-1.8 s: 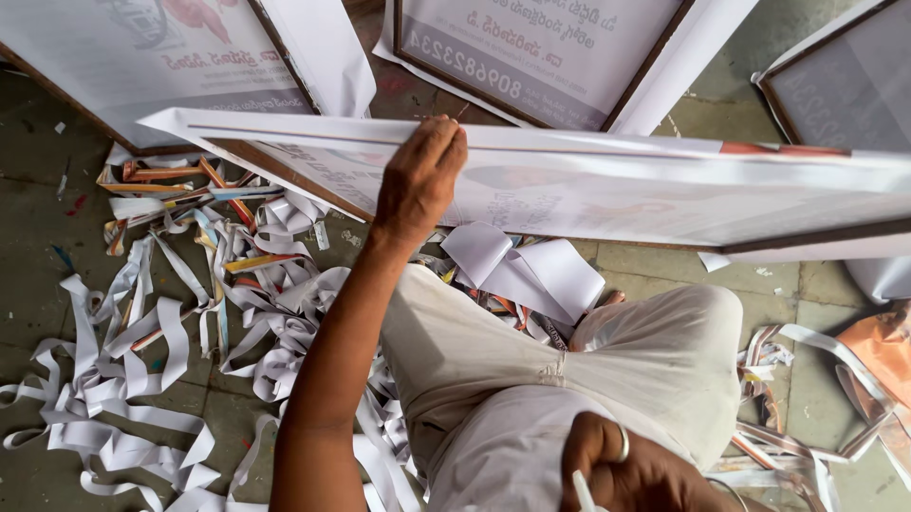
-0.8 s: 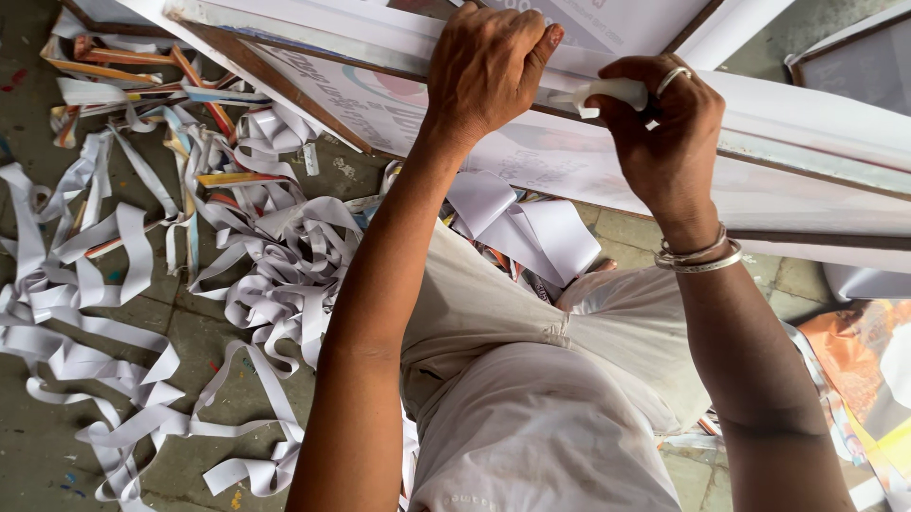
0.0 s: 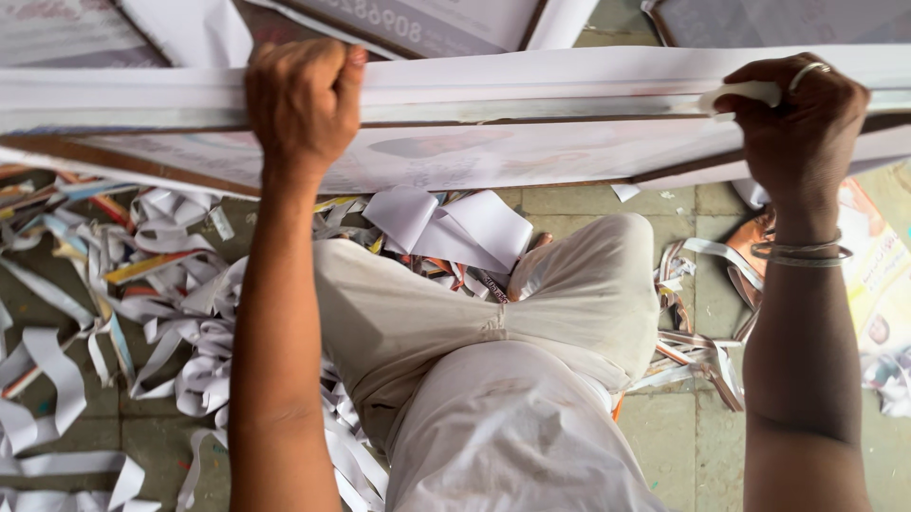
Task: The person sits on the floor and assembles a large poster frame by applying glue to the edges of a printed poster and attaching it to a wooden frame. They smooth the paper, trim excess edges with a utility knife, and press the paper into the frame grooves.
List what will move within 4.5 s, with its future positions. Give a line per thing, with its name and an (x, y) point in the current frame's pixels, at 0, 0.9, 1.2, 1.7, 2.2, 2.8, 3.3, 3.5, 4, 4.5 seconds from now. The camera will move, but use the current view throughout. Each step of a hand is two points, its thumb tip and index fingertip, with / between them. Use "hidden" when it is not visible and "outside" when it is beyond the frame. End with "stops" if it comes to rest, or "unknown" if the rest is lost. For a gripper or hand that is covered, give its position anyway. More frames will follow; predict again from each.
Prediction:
large wooden frame with printed poster: (470, 131) (488, 138) (476, 131) (480, 121) (500, 139) (520, 132) (501, 140) (492, 143) (493, 145) (466, 178)
small white glue bottle: (749, 97) (625, 10) (633, 19) (615, 17) (619, 40) (616, 11) (603, 17) (569, 13) (623, 25) (639, 63)
left hand: (356, 51)/(330, 92) (425, 104)/(424, 103) (416, 90)/(419, 98) (457, 90)/(429, 30) (601, 78)/(569, 91) (596, 93)/(565, 31) (425, 111)/(429, 38) (445, 110)/(459, 31) (462, 122)/(474, 43) (358, 121)/(353, 74)
right hand: (734, 105)/(735, 93) (618, 10)/(632, 1) (615, 30)/outside (604, 29)/outside (599, 45)/(635, 15) (601, 21)/(634, 5) (594, 23)/(624, 12) (555, 29)/outside (616, 31)/outside (614, 78)/(647, 54)

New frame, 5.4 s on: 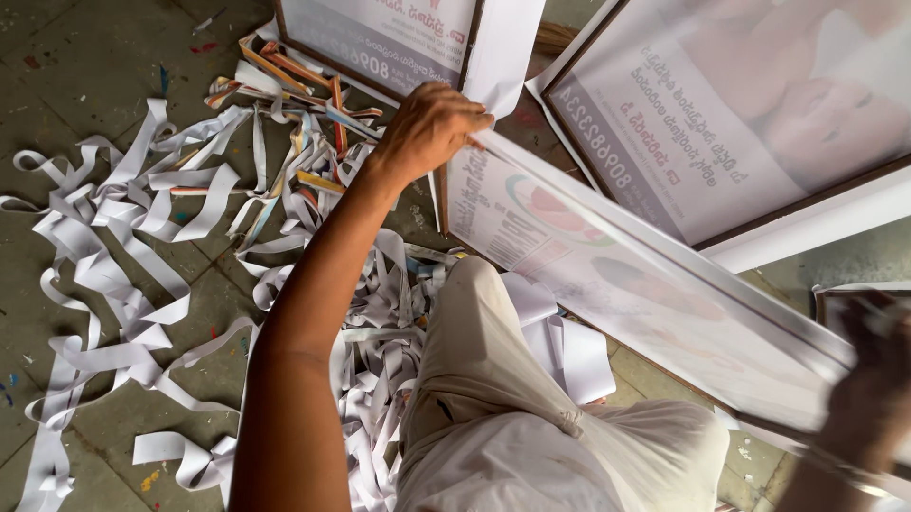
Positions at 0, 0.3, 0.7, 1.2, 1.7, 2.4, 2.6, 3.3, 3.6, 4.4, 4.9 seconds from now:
large wooden frame with printed poster: (641, 292) (635, 275) (630, 272) (634, 268) (634, 281) (665, 294) (702, 295) (704, 298) (697, 298) (653, 282) (643, 294)
small white glue bottle: (868, 321) (622, 214) (508, 132) (523, 135) (664, 218) (685, 149) (608, 134) (594, 137) (607, 138) (613, 141) (606, 160)
left hand: (471, 126)/(481, 121) (471, 97)/(472, 95) (463, 81)/(460, 92) (458, 81)/(455, 88) (451, 76)/(447, 84) (513, 156)/(508, 160) (519, 155)/(519, 155) (477, 122)/(501, 91) (480, 122)/(497, 90) (566, 119)/(553, 99) (458, 101)/(417, 66)
right hand: (904, 321)/(896, 310) (626, 233)/(624, 210) (493, 133)/(508, 124) (509, 135)/(521, 124) (647, 216)/(662, 208) (658, 148)/(671, 138) (608, 146)/(636, 114) (597, 162)/(625, 133) (600, 165)/(640, 137) (603, 149)/(628, 148) (593, 169)/(623, 167)

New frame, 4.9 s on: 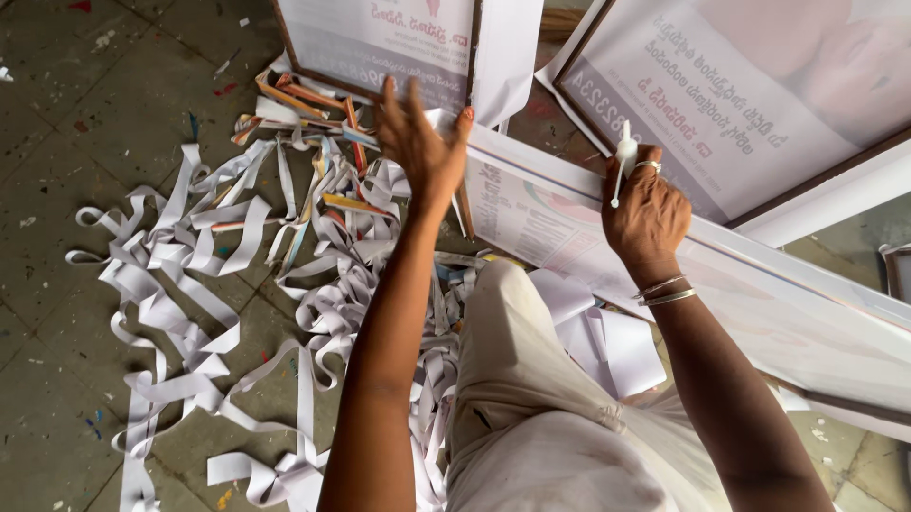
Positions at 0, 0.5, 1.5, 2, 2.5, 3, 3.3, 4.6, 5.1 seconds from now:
large wooden frame with printed poster: (683, 284) (654, 273) (666, 274) (734, 285) (781, 295) (643, 232) (640, 224) (680, 245) (642, 238)
small white glue bottle: (626, 149) (544, 96) (537, 95) (627, 199) (720, 202) outside outside outside outside
left hand: (466, 112)/(421, 84) (450, 111)/(433, 128) (479, 134)/(452, 120) (492, 83)/(478, 62) (556, 165)/(597, 131) (458, 131)/(477, 83) (796, 273)/(829, 259) (880, 289)/(869, 252) (863, 312)/(873, 284)
right hand: (614, 160)/(646, 153) (528, 110)/(533, 100) (530, 96)/(543, 98) (612, 209)/(642, 180) (705, 217)/(723, 204) outside outside outside outside

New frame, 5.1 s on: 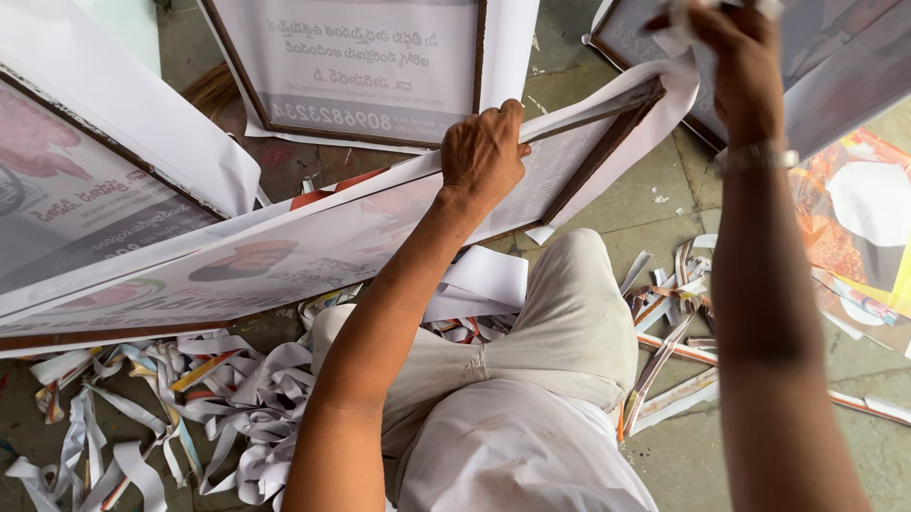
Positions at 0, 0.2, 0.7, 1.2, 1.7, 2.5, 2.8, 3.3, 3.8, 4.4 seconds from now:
small white glue bottle: (697, 11) (646, 32) (785, 7) (549, 46) (584, 50) (574, 54) (579, 51) (582, 55) (579, 52) (557, 54)
left hand: (525, 149)/(506, 128) (525, 146)/(508, 126) (510, 138)/(512, 150) (511, 146)/(510, 161) (476, 142)/(445, 151) (548, 105)/(518, 125) (570, 99)/(547, 126) (575, 137)/(532, 117) (459, 195)/(396, 115) (549, 182)/(502, 101)
right hand: (694, 4)/outside outside outside (572, 62)/(562, 23) (583, 66)/(597, 35) (567, 66)/(587, 39) (571, 65)/(594, 35) (588, 74)/(592, 50) (578, 61)/(586, 38) (549, 71)/(568, 52)

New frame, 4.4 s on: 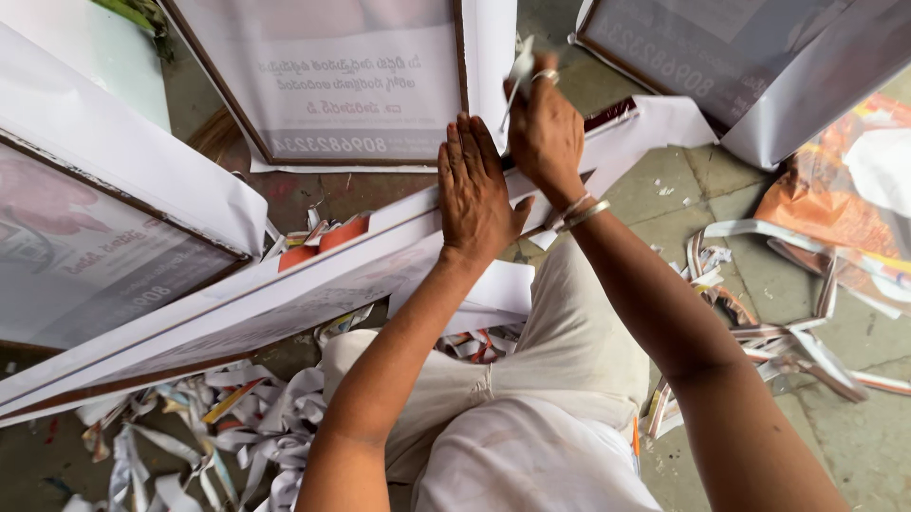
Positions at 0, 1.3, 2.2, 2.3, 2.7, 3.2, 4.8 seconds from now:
large wooden frame with printed poster: (342, 282) (379, 268) (369, 273) (372, 271) (355, 255) (325, 265) (252, 225)
small white glue bottle: (521, 68) (711, 174) (702, 165) (737, 173) (829, 219) (812, 239) (720, 48)
left hand: (530, 194)/(470, 122) (669, 120)/(662, 120) (684, 98)/(663, 131) (691, 106)/(651, 138) (635, 114)/(622, 89) (634, 110)/(614, 115) outside
right hand: (515, 85)/(532, 64) (699, 165)/(699, 162) (679, 158)/(705, 147) (721, 171)/(745, 164) (833, 220)/(847, 217) (822, 236)/(818, 239) (652, 41)/(684, 12)

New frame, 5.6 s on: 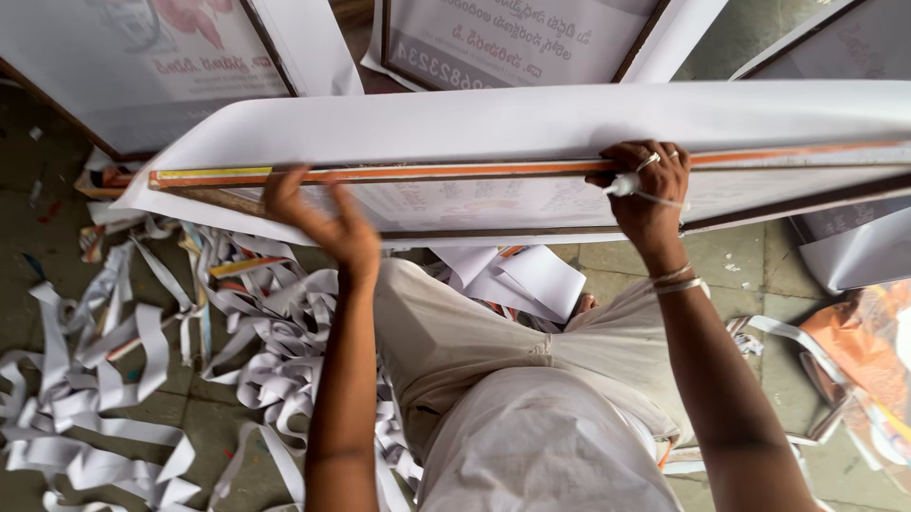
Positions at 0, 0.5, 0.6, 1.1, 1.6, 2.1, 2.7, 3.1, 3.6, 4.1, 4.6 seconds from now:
large wooden frame with printed poster: (527, 178) (535, 183) (536, 179) (543, 185) (566, 186) (602, 190) (609, 198) (612, 201) (609, 194) (591, 218) (593, 194)
small white glue bottle: (623, 185) (685, 203) (836, 215) (646, 293) (663, 510) (740, 508) stops
left hand: (329, 176)/(303, 165) (440, 121)/(406, 114) (440, 123)/(405, 107) (477, 147)/(431, 169) (480, 145)/(432, 165) (482, 158)/(433, 174) (483, 168)/(432, 194) (483, 168)/(435, 196) (468, 160)/(428, 192) (801, 235)/(766, 195) (803, 161)/(788, 149)
right hand: (585, 173)/(606, 151) (693, 199)/(694, 158) (842, 193)/(858, 151) (626, 312)/(639, 283) outside/(609, 472) (865, 195)/(899, 174) (873, 163)/(865, 164) (873, 165)/(891, 174) (904, 172)/outside (889, 196)/(898, 194) outside

